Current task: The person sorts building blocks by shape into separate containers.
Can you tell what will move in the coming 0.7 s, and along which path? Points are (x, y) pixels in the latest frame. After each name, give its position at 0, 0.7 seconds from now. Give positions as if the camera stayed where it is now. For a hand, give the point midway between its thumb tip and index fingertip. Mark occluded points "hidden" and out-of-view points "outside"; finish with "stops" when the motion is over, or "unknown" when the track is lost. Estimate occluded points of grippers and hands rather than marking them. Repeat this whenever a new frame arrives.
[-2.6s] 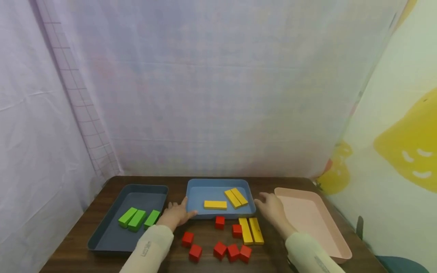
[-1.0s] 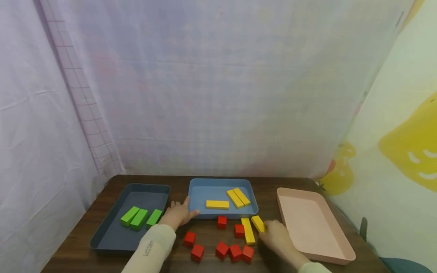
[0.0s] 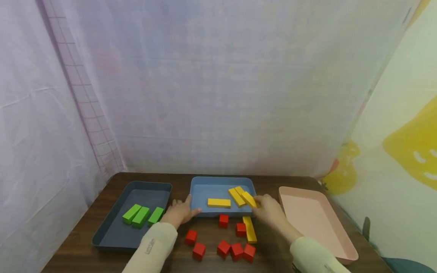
yellow rectangular block: (250, 199) (232, 192)
right hand: (258, 202) (242, 194)

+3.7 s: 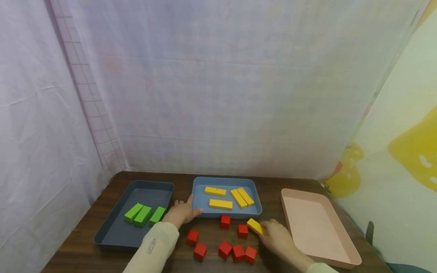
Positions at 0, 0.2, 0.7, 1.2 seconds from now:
yellow rectangular block: (255, 227) (255, 225) (247, 207) (236, 195)
right hand: (266, 228) (265, 225) (256, 207) (246, 197)

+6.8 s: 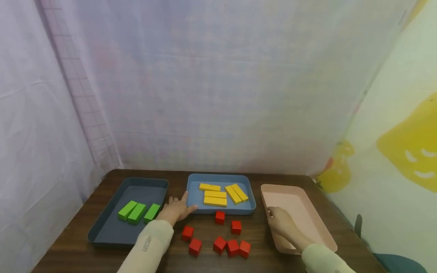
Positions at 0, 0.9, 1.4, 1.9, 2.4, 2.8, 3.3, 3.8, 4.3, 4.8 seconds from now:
pink tray: (296, 218) (286, 218) stops
red cube: (244, 249) (244, 249) (244, 248) (254, 219) (273, 200) (269, 204) stops
right hand: (273, 214) (249, 230) (247, 244) (257, 216) (278, 200) (272, 203) (272, 201) (272, 195) (249, 208) (240, 219)

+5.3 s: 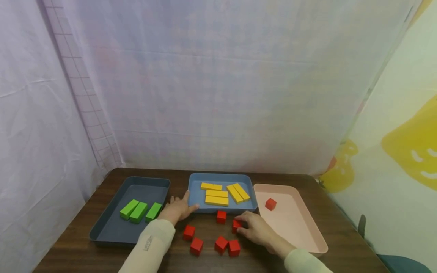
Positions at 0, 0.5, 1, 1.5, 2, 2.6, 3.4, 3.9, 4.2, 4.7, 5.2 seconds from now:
red cube: (237, 226) (238, 222) (244, 216) (267, 202) (286, 202) (288, 207) (279, 209) stops
right hand: (241, 222) (241, 219) (249, 212) (270, 202) (288, 199) (291, 204) (283, 206) (283, 199) (272, 197) (250, 212) (240, 229)

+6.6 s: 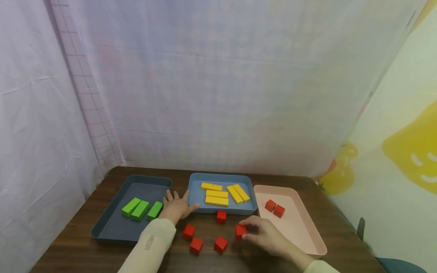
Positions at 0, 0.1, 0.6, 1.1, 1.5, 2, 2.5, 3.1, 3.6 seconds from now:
red cube: (241, 231) (246, 222) (280, 211) (289, 216) (285, 218) stops
right hand: (245, 227) (250, 218) (285, 208) (294, 212) (290, 216) (287, 201) (254, 201) (232, 229) (223, 240)

